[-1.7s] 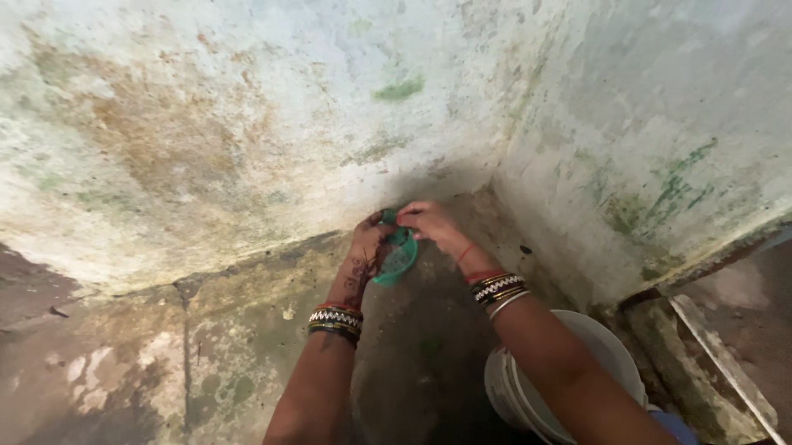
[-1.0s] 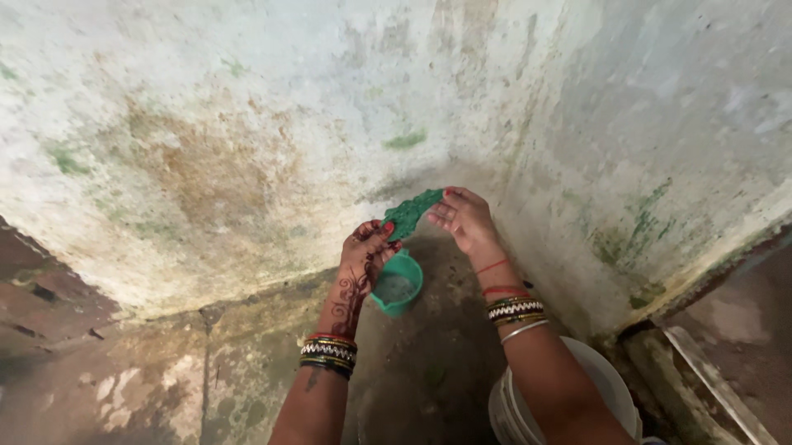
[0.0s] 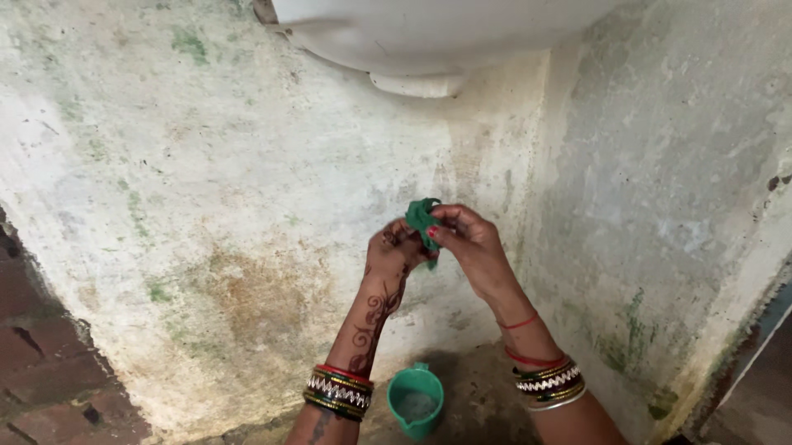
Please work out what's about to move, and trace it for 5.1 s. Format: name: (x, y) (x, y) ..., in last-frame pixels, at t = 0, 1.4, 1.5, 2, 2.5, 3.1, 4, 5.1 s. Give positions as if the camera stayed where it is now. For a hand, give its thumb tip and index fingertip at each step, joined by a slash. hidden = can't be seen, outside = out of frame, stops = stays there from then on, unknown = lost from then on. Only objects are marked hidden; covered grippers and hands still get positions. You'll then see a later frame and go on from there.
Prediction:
green scrubbing cloth: (422, 221) (386, 94) (371, 93) (455, 95) (456, 106) (522, 77) (381, 91) (362, 75)
left hand: (419, 239)/(421, 224) (351, 150)/(355, 132) (348, 146)/(351, 132) (379, 138)/(383, 123) (386, 127)/(398, 115) (381, 112)/(391, 109) (387, 112)/(377, 88) (360, 71)/(361, 64)
right hand: (434, 228)/(432, 218) (377, 130)/(371, 110) (363, 128)/(360, 112) (455, 111)/(454, 104) (469, 105)/(477, 92) (536, 71)/(538, 60) (394, 117)/(378, 98) (479, 81)/(473, 75)

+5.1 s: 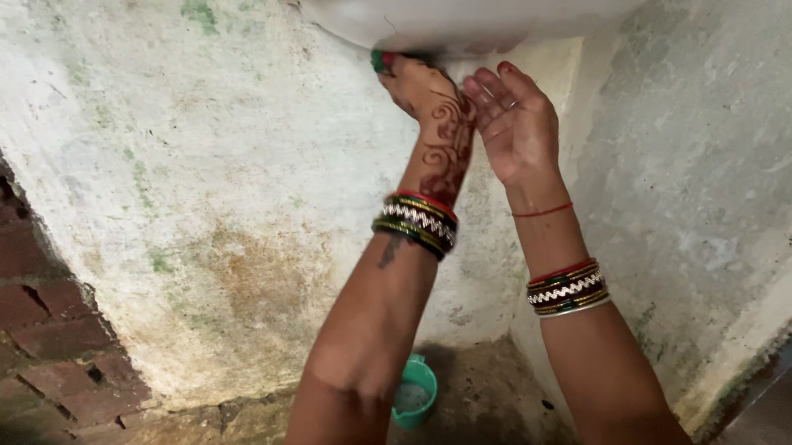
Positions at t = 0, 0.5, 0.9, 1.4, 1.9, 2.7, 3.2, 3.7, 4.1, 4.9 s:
green scrubbing cloth: (390, 59) (337, 27) (351, 35) (387, 36) (420, 0) (447, 30) (476, 1) outside outside (338, 35)
left hand: (389, 55)/(390, 48) (331, 24)/(342, 10) (351, 33)/(355, 24) (406, 47)/(357, 25) (473, 37)/outside (449, 41)/(425, 20) (465, 47)/outside (428, 28)/outside (341, 12)/outside (342, 45)/(328, 35)
right hand: (508, 70)/(501, 65) (462, 81)/(495, 43) (449, 65)/(479, 41) (452, 68)/(474, 40) (454, 59)/(466, 41) (489, 53)/(475, 37) (471, 56)/(491, 39) (458, 75)/(487, 55) (454, 70)/(498, 44) (453, 75)/(504, 47)

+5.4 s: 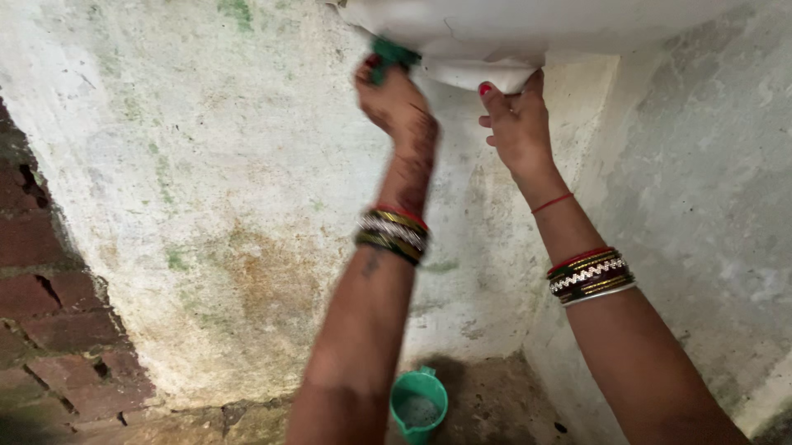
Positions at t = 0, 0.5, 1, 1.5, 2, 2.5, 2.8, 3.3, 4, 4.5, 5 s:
green scrubbing cloth: (391, 56) (434, 66) (478, 71) (492, 107) (489, 97) (562, 89) (546, 89) (534, 65) (519, 60) (445, 44) (702, 58)
left hand: (393, 62)/(380, 54) (435, 72)/(424, 66) (481, 77)/(467, 74) (484, 103)/(493, 108) (439, 79)/(441, 78) (430, 85)/(435, 85) (440, 93)/(445, 96) (440, 88)/(445, 91) (402, 51)/(436, 65) (375, 43)/(428, 46) (468, 58)/(450, 62)
right hand: (483, 87)/(526, 60) (495, 89)/(535, 58) (492, 87)/(534, 48) (491, 138)/(503, 93) (492, 97)/(507, 90) (566, 98)/(586, 84) (549, 96)/(574, 76) (520, 71)/(541, 55) (496, 56)/(490, 51) (436, 67)/(435, 44) (706, 52)/(736, 22)

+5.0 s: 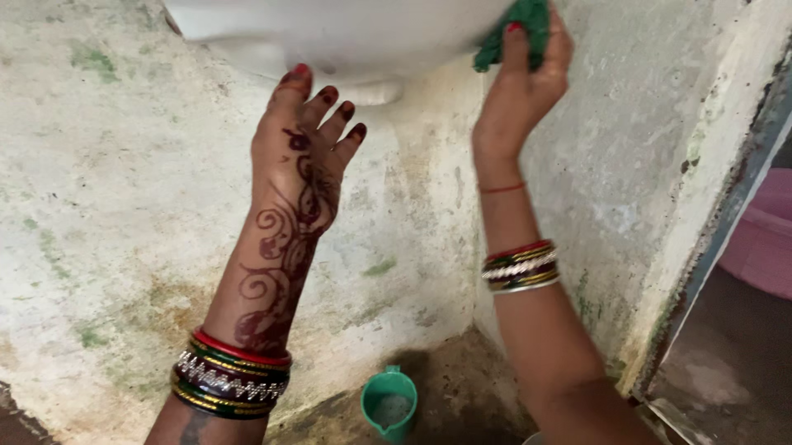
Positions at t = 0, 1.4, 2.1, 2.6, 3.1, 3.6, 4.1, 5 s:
green scrubbing cloth: (517, 35) (411, 91) (409, 93) (464, 79) (473, 77) (469, 65) (481, 62) (540, 30)
left hand: (298, 73)/(299, 75) (375, 100)/(325, 83) (389, 92)/(310, 89) (393, 98)/(305, 91) (385, 95)/(303, 91) (417, 123)/(368, 99) (454, 96)/(436, 64) (445, 96)/(429, 66)
right hand: (518, 29)/outside (408, 98)/(415, 87) (406, 96)/(411, 82) (479, 75)/(480, 59) (488, 69)/(496, 50) (473, 62)/(487, 44) (481, 68)/(491, 46) (560, 8)/outside

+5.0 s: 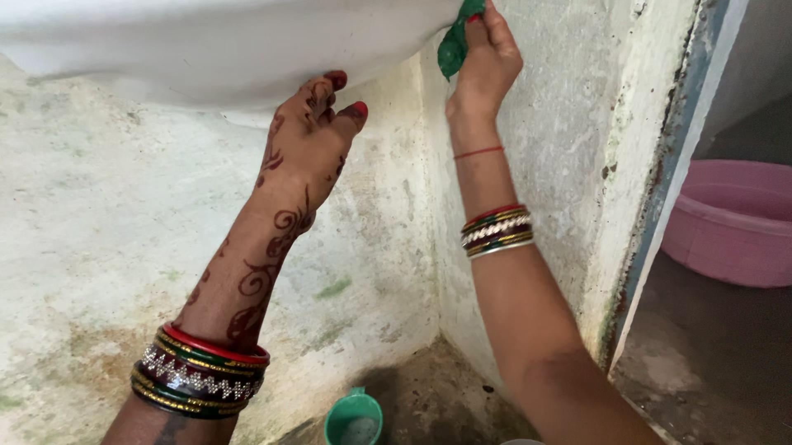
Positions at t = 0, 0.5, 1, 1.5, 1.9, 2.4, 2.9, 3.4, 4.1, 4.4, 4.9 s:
green scrubbing cloth: (459, 40) (423, 45) (321, 67) (390, 72) (390, 80) (402, 71) (401, 72) (343, 100) (340, 119) (339, 114) (286, 122)
left hand: (359, 109)/(343, 79) (343, 106)/(335, 82) (260, 81)/(294, 92) (319, 107)/(321, 96) (371, 111)/(369, 92) (352, 131)/(345, 105) (331, 134)/(324, 112) (322, 132)/(316, 108) (299, 137)/(299, 119) (286, 139)/(289, 123) (269, 142)/(281, 130)
right hand: (475, 17)/outside (428, 47)/(434, 19) (315, 86)/(310, 63) (394, 74)/(399, 60) (405, 75)/(412, 58) (422, 42)/(415, 30) (431, 50)/(421, 39) (348, 101)/(345, 90) (343, 123)/(343, 109) (340, 117)/(338, 101) (289, 137)/(274, 124)

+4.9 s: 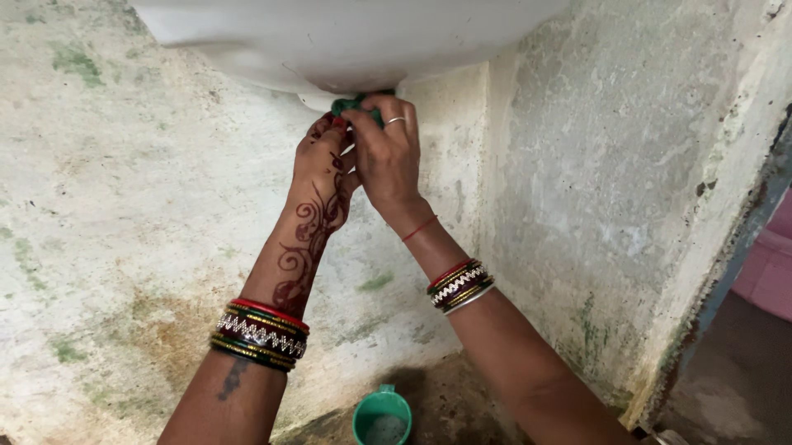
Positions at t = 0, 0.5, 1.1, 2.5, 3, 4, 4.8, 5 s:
green scrubbing cloth: (361, 106) (340, 111) (322, 109) (282, 99) (264, 98) (286, 97) (226, 84) (300, 99)
left hand: (338, 127)/(350, 115) (340, 113)/(318, 97) (321, 107)/(307, 107) (283, 94)/(275, 90) (269, 95)/(261, 97) (294, 101)/(261, 95) (228, 78)/(204, 70) (312, 99)/(277, 83)
right hand: (361, 123)/(349, 107) (385, 123)/(369, 111) (382, 134)/(369, 102) (376, 130)/(363, 102) (376, 126)/(366, 100) (377, 127)/(363, 102) (378, 127)/(367, 101) (379, 127)/(369, 101)

